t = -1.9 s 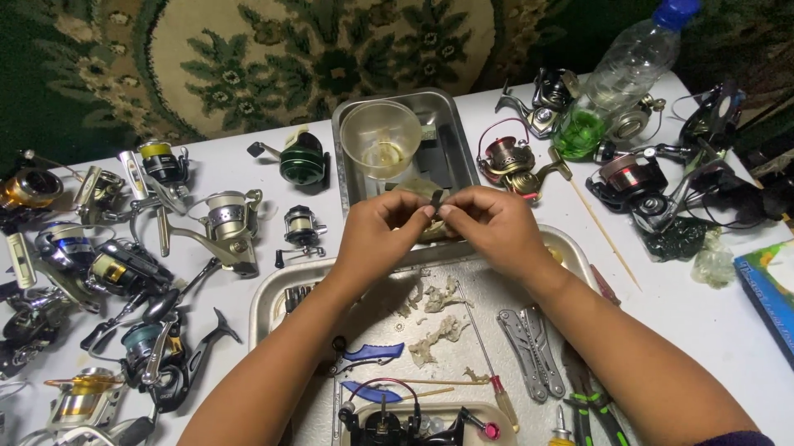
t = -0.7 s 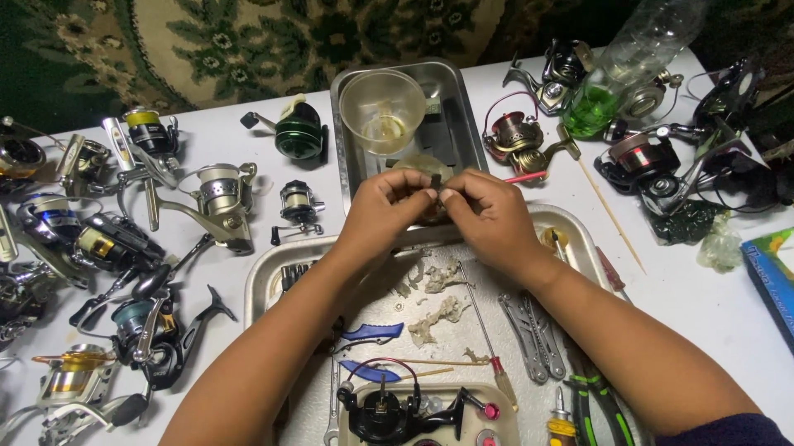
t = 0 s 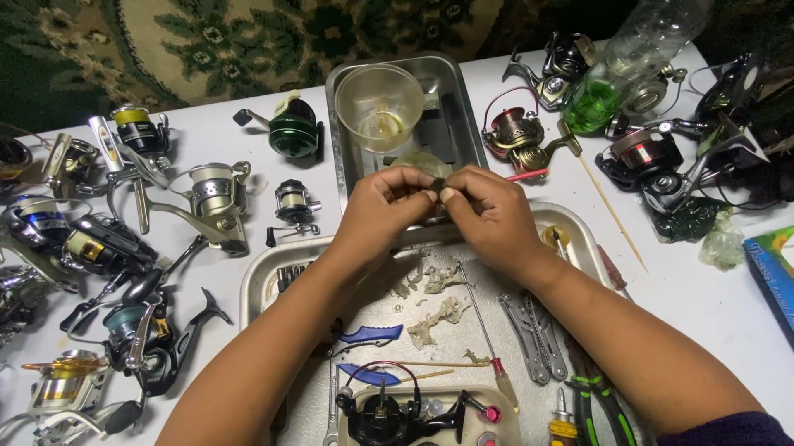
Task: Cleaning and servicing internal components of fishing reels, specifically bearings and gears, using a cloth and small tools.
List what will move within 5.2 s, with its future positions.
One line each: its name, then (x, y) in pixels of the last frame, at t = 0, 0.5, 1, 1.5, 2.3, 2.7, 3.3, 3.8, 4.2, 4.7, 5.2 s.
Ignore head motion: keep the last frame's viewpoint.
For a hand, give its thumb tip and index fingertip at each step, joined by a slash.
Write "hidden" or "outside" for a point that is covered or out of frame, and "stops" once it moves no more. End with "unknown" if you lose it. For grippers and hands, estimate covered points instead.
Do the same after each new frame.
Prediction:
left hand: (434, 197)/(441, 184) (430, 197)/(440, 182) (432, 197)/(437, 183) (432, 196)/(439, 183) (435, 197)/(444, 184) (435, 186)/(440, 186) (433, 177)/(440, 187) (436, 184)/(440, 183) (439, 185)/(443, 189) (444, 185)/(448, 191) (443, 195)/(446, 197)
right hand: (446, 187)/(444, 202) (446, 189)/(446, 205) (446, 187)/(446, 206) (448, 189)/(446, 203) (449, 187)/(446, 205) (444, 193)/(442, 207) (441, 192)/(442, 204) (452, 186)/(451, 192) (451, 190)/(454, 194) (453, 190)/(450, 209) (450, 202)/(453, 218)

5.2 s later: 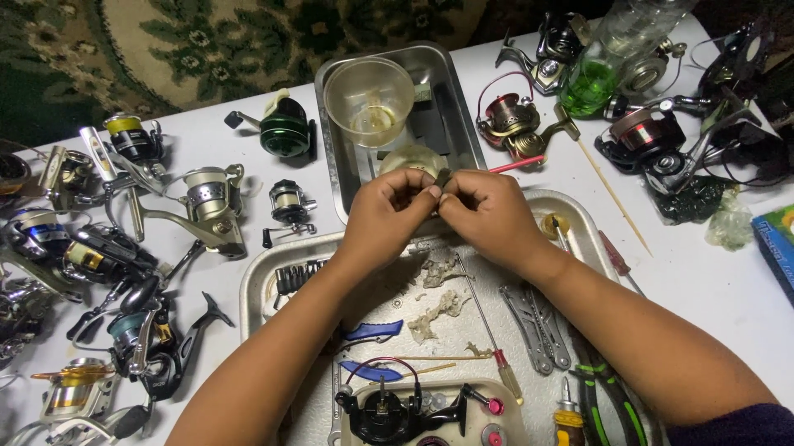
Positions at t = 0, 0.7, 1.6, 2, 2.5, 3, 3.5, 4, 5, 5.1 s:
small dark sandpaper strip: (442, 178) (437, 173) (426, 162) (422, 176) (428, 173) (430, 175) (443, 169) (431, 185) hidden hidden
left hand: (436, 189)/(439, 190) (432, 182)/(438, 180) (423, 174)/(426, 169) (411, 169)/(410, 151) (430, 189)/(415, 141) (416, 183)/(415, 129) (407, 167)/(420, 145) (388, 153)/(402, 135) (378, 189)/(393, 174) (365, 187)/(381, 171)
right hand: (444, 195)/(448, 211) (447, 185)/(444, 206) (449, 173)/(446, 167) (451, 172)/(449, 169) (436, 181)/(437, 178) (430, 186)/(427, 162) (456, 162)/(443, 161) (442, 178)/(430, 183) (428, 166)/(424, 174) (429, 169)/(424, 168)

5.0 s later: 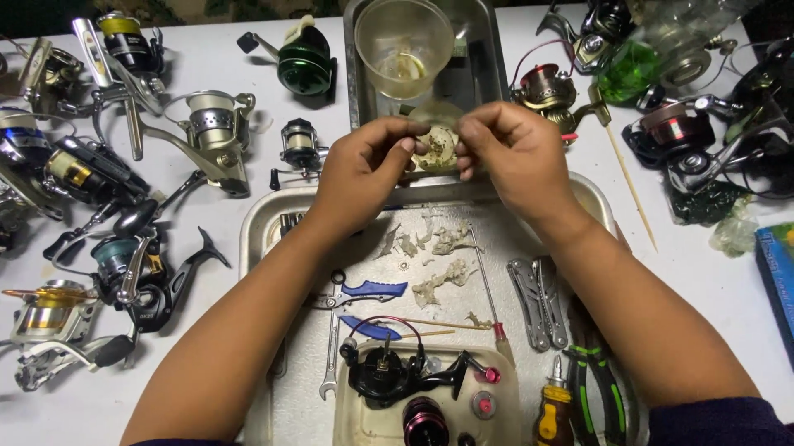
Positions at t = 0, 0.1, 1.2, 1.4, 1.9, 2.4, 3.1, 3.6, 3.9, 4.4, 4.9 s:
small dark sandpaper strip: hidden hidden (450, 137) (453, 138) (454, 132) (448, 143) (438, 161) (461, 204) (476, 231) stops
small metal bearing: hidden hidden hidden hidden hidden (440, 174) (431, 165) (452, 203) hidden hidden hidden
small soiled tissue wad: hidden hidden hidden hidden hidden hidden hidden hidden (460, 227) (461, 228) (458, 207)
left hand: (407, 140)/(426, 126) (395, 135)/(414, 120) (415, 148)/(433, 129) (417, 147)/(433, 127) (421, 152)/(438, 130) (433, 166)/(442, 165) (426, 163)/(432, 166) (451, 207)/(451, 212) (450, 199)/(455, 195) (430, 245)/(433, 246) (454, 218)/(455, 216)
right hand: (466, 123)/(458, 131) (467, 126)/(460, 125) (458, 141)/(453, 146) (456, 147)/(457, 148) (460, 139)/(454, 139) (446, 165)/(456, 168) (444, 169)/(438, 148) (460, 209)/(452, 194) (508, 190)/(503, 191) (504, 233)/(503, 233) (469, 219)/(463, 207)

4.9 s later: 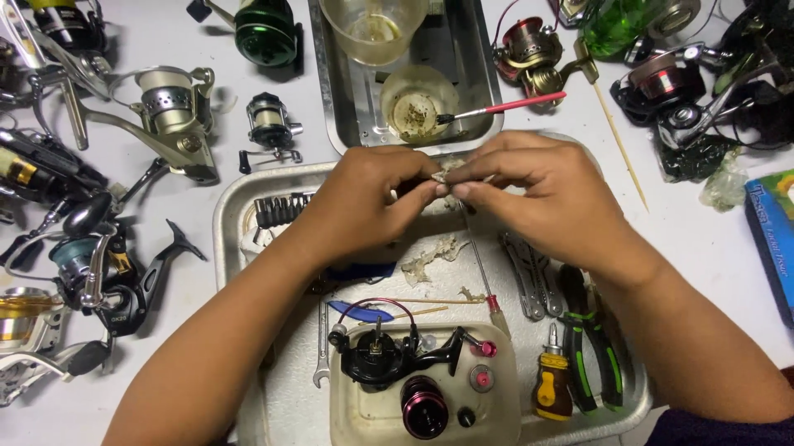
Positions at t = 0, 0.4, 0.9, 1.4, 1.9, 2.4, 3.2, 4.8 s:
small soiled tissue wad: (444, 177) (437, 160) (435, 144) (426, 121) (439, 133) (441, 172) hidden (454, 201)
left hand: (441, 189)/(441, 188) (440, 181)/(429, 178) (439, 162)/(429, 157) (425, 141)/(427, 132) (441, 155)/(429, 160) (428, 167)/(432, 161) (431, 195)/(440, 189) (438, 198)/(440, 191)
right hand: (457, 189)/(449, 177) (446, 170)/(446, 155) (453, 146)/(445, 146) (437, 146)/(433, 129) (451, 145)/(448, 141) (447, 177)/(436, 169) (495, 143)/(455, 122) unknown

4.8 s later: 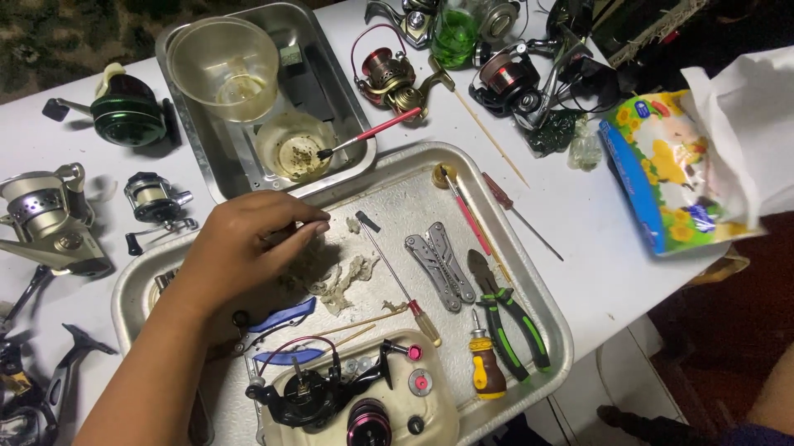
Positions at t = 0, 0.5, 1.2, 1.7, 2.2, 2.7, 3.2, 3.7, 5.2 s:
white tissue sheet: hidden hidden (786, 219) (410, 177) (332, 228) (316, 239) (306, 253) (326, 232) (388, 246)
left hand: (321, 231)/(322, 224) (339, 238)/(339, 230) (331, 257)/(334, 252) (317, 237)/(319, 224) (299, 237)/(292, 218) (292, 236)/(271, 194) (289, 223)/(290, 207) (311, 213)/(293, 210) (363, 238)/(359, 207)

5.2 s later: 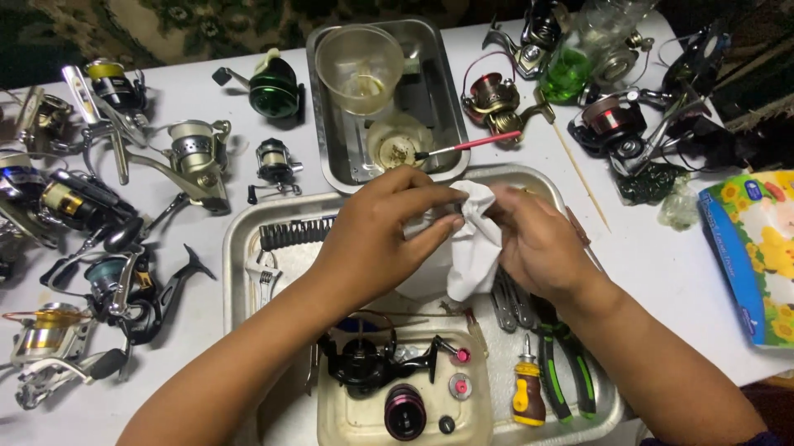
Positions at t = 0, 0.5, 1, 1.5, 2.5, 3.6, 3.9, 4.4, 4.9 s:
small metal bearing: hidden (439, 202) (445, 207) (435, 298) hidden hidden hidden hidden hidden
white tissue sheet: (473, 242) (447, 242) (454, 249) (589, 278) (506, 268) (508, 283) (506, 283) (479, 267) (471, 264)
black spinning reel with pink bail: (368, 364) (368, 364) (368, 364) (368, 364) (368, 364) (379, 368) (374, 377) (389, 409) (392, 410)
left hand: (459, 226)/(464, 198) (430, 207)/(432, 193) (433, 207)/(438, 200) (422, 291)/(442, 260) (367, 289)/(373, 274) (364, 350)/(387, 326) (365, 362)/(383, 357) outside outside
right hand: (494, 197)/(471, 195) (476, 197)/(455, 205) (486, 198)/(456, 205) (615, 195)/(598, 207) (429, 349)/(424, 344) (456, 365)/(437, 351) (428, 362)/(430, 360) (422, 356)/(419, 354) (421, 348)/(421, 347)

